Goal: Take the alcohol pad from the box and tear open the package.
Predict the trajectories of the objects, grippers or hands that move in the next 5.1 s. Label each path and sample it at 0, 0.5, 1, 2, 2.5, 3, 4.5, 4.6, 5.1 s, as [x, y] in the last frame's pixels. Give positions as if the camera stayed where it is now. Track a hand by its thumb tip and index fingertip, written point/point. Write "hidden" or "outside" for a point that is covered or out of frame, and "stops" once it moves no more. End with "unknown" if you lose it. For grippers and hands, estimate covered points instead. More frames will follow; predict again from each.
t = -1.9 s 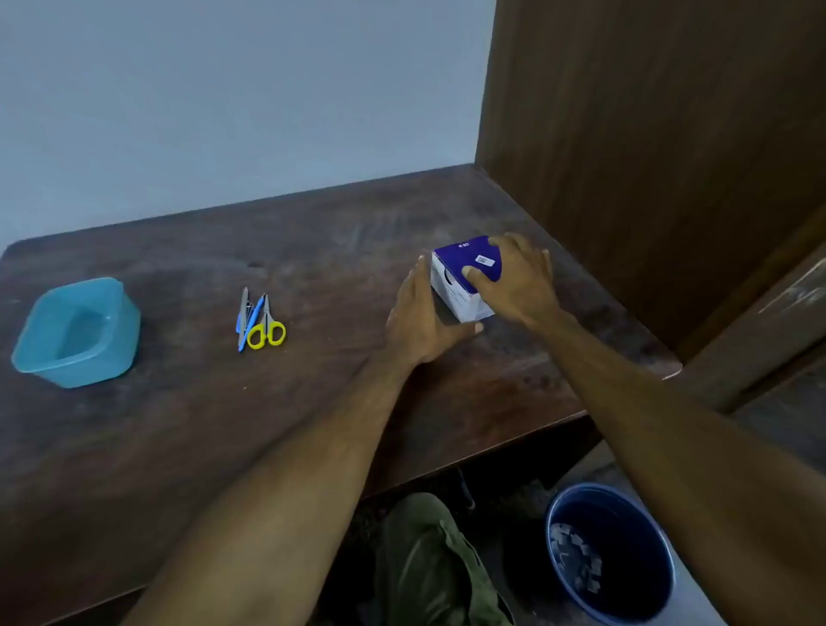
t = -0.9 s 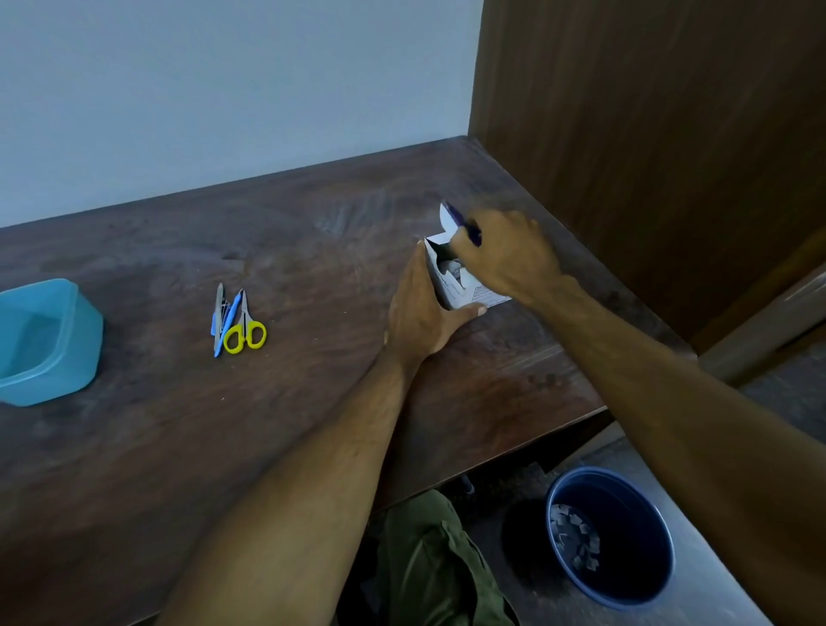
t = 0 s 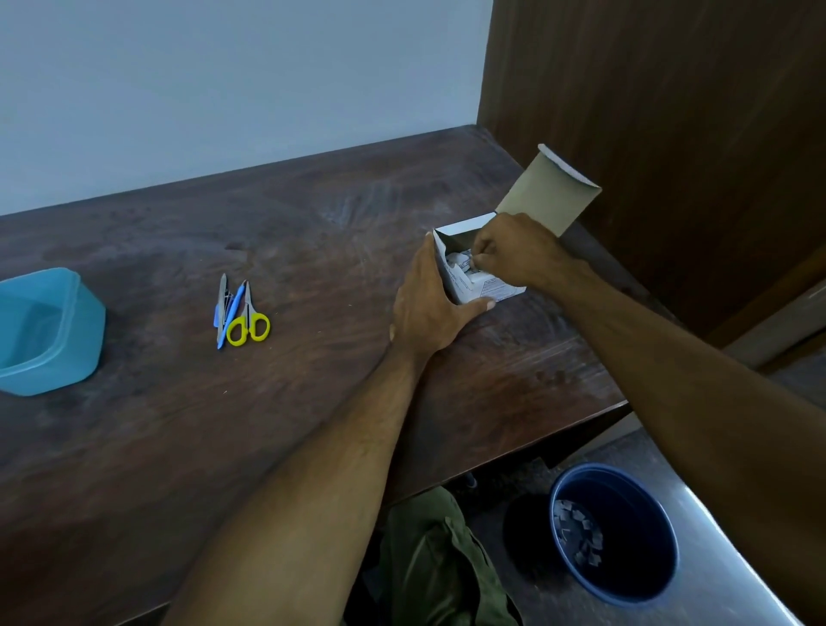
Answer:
white printed pad wrapper: hidden hidden [458, 253] [358, 305] [191, 395] [145, 411] [67, 448] [52, 458] [48, 467]
left hand: [492, 301]/[427, 240] [492, 296]/[432, 247] [494, 302]/[431, 239] [332, 340]/[341, 313] [164, 403]/[162, 395] [103, 428]/[117, 415] [37, 456]/[28, 447] [18, 466]/[1, 454] [6, 469]/outside
right hand: [474, 258]/[475, 263] [466, 252]/[479, 238] [466, 253]/[470, 255] [373, 310]/[378, 312] [192, 423]/[197, 424] [155, 419]/[142, 421] [169, 408]/[161, 403] [169, 410]/[159, 405] [170, 418]/[155, 417]

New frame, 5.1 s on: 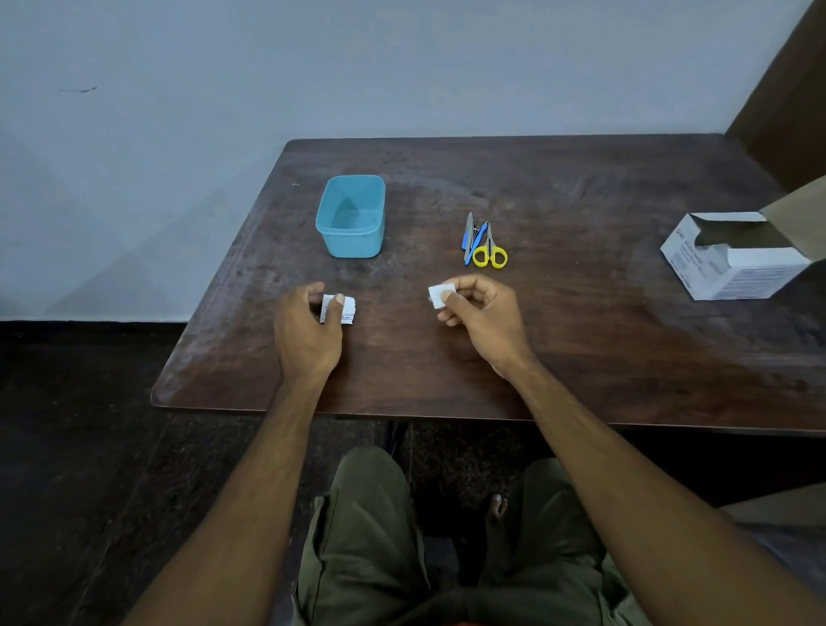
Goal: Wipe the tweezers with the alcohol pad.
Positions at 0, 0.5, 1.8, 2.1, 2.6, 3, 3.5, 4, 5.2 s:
white alcohol pad: [441, 296] [452, 287] [526, 262] [527, 262] [525, 264] [525, 264] [525, 265] [507, 270] [482, 276]
metal tweezers: [469, 239] [469, 239] [469, 239] [478, 230] [476, 225] [480, 219] [472, 252] [477, 262] [481, 284]
left hand: [338, 293]/[321, 285] [408, 255]/[402, 254] [477, 238]/[454, 253] [481, 231]/[458, 249] [472, 223]/[467, 232] [478, 220]/[476, 230] [472, 253]/[472, 244] [476, 275]/[477, 280] [480, 293]/[488, 297]
right hand: [446, 296]/[442, 290] [455, 286]/[453, 284] [527, 266]/[527, 261] [527, 267]/[526, 261] [527, 266]/[526, 262] [528, 265]/[527, 262] [526, 266]/[526, 263] [511, 268]/[508, 265] [489, 272]/[486, 273]

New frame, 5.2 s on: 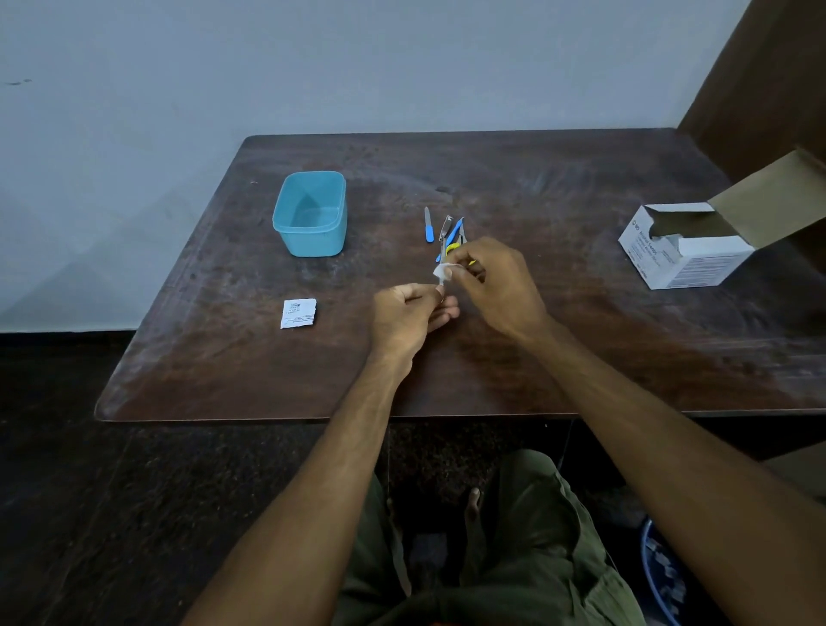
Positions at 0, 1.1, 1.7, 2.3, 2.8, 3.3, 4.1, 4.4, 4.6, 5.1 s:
white alcohol pad: [443, 272] [450, 257] [443, 274] [441, 280] [447, 262] [452, 255] [449, 278] [443, 277] stops
right hand: [449, 268]/[446, 269] [452, 256]/[454, 256] [443, 272]/[441, 275] [441, 281]/[443, 280] [445, 263]/[452, 261] [448, 254]/[461, 255] [445, 275]/[459, 280] [439, 279]/[452, 283] [442, 268]/[452, 280] [437, 274]/[440, 279]

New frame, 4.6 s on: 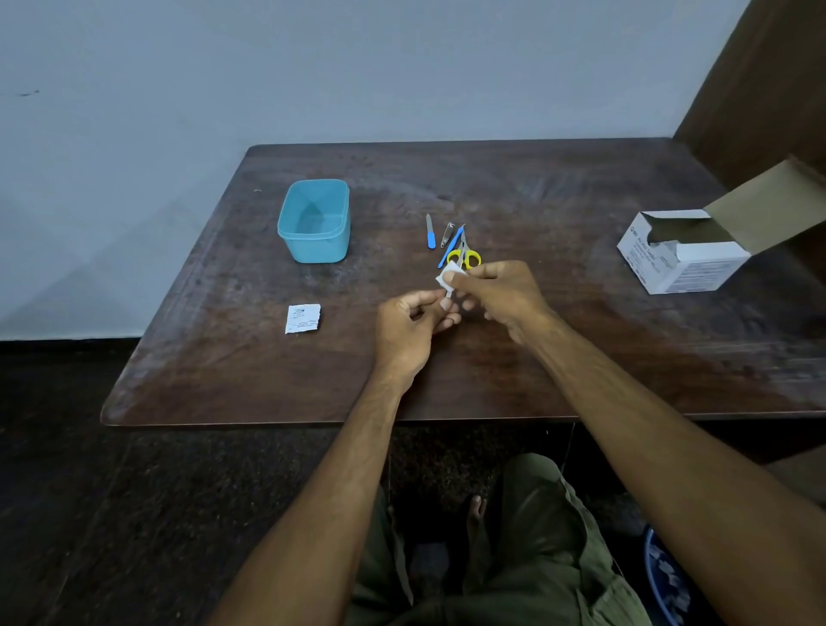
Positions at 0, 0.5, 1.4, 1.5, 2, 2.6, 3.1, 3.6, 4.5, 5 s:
white alcohol pad: [449, 276] [443, 278] [446, 270] [447, 262] [453, 265] [455, 243] [461, 262] [443, 269] [433, 277] [441, 268]
metal tweezers: [450, 287] [444, 285] [443, 276] [443, 280] [442, 273] [450, 278] [443, 272] [437, 283] [438, 271] [438, 279]
left hand: [448, 302]/[453, 297] [445, 302]/[448, 295] [444, 300]/[446, 293] [444, 300]/[446, 294] [438, 299]/[446, 296] [445, 303]/[453, 299] [439, 294]/[443, 295] [435, 296]/[436, 300] stops
right hand: [445, 273]/[455, 285] [440, 279]/[443, 284] [445, 269]/[446, 278] [446, 261]/[446, 274] [451, 268]/[447, 278] [459, 244]/[453, 253] [465, 264]/[461, 267] [436, 267]/[448, 289] [422, 280]/[432, 291] [435, 267]/[438, 284]

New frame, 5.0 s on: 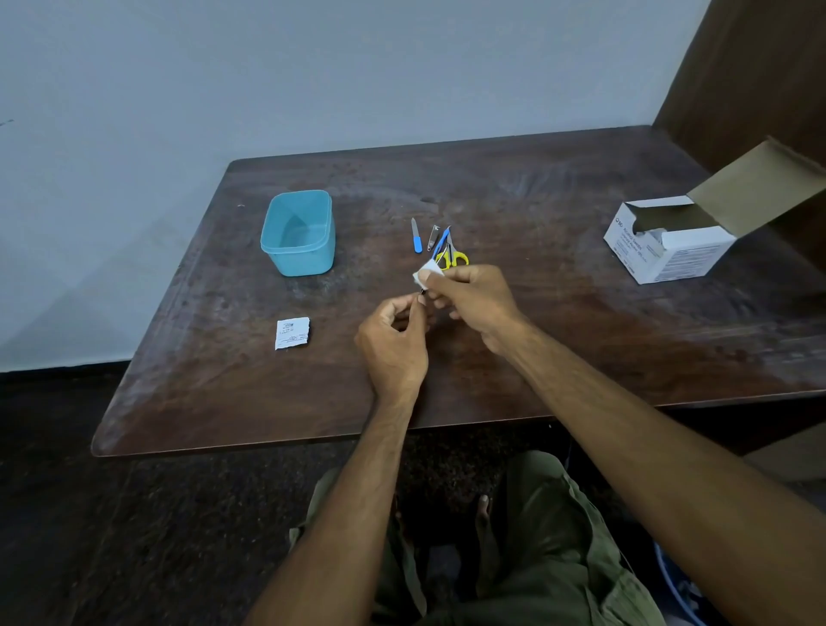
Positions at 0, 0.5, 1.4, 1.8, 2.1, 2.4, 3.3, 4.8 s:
white alcohol pad: [427, 274] [421, 271] [420, 286] [430, 299] [424, 296] [429, 322] [428, 290] [438, 278]
metal tweezers: [425, 284] [422, 276] [403, 270] [404, 281] [418, 295] [410, 292] [433, 328] [431, 299]
left hand: [417, 299]/[422, 300] [416, 298]/[427, 299] [402, 269]/[409, 275] [395, 279]/[403, 274] [406, 287]/[418, 281] [402, 288]/[414, 284] [423, 309]/[436, 310] [432, 313]/[426, 308]
right hand: [421, 272]/[425, 290] [413, 274]/[419, 286] [416, 291]/[417, 291] [424, 301]/[422, 295] [415, 301]/[428, 300] [418, 327]/[419, 301] [420, 291]/[429, 295] [426, 282]/[443, 281]

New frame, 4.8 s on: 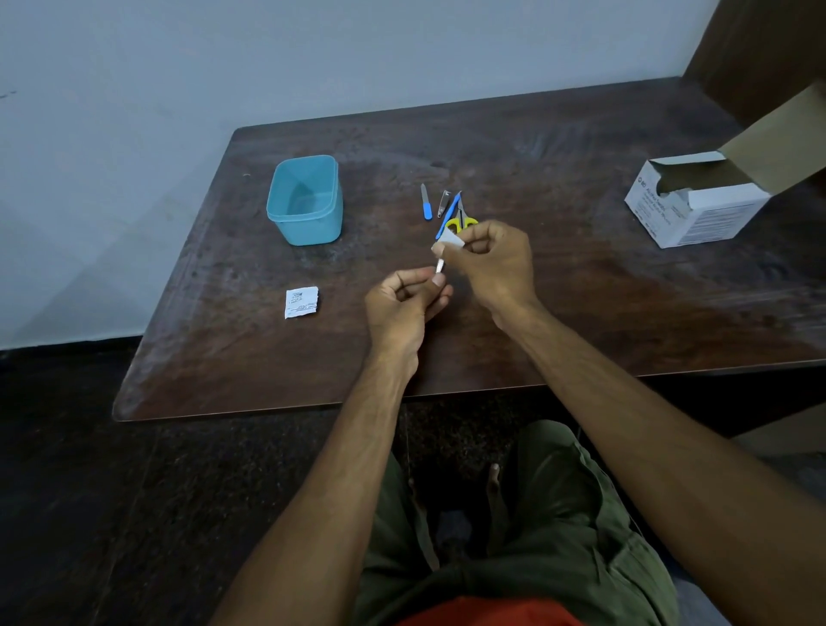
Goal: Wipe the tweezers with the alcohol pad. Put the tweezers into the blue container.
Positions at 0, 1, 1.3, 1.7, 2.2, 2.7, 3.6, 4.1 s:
white alcohol pad: [448, 243] [445, 253] [439, 247] [428, 250] [398, 213] [397, 227] [456, 224] [483, 232]
metal tweezers: [440, 265] [444, 263] [434, 254] [422, 240] [294, 162] [314, 195] [318, 204] [318, 204]
left hand: [442, 280]/[436, 274] [442, 278]/[441, 273] [432, 278]/[437, 278] [423, 271]/[426, 273] [299, 180]/[293, 192] [309, 198]/[283, 181] [412, 212]/[404, 228] [438, 226]/[430, 227]
right hand: [435, 247]/[453, 247] [436, 251]/[444, 258] [425, 247]/[435, 250] [414, 249]/[425, 256] [385, 211]/[395, 215] [386, 226]/[395, 229] [442, 221]/[449, 225] [473, 231]/[480, 236]

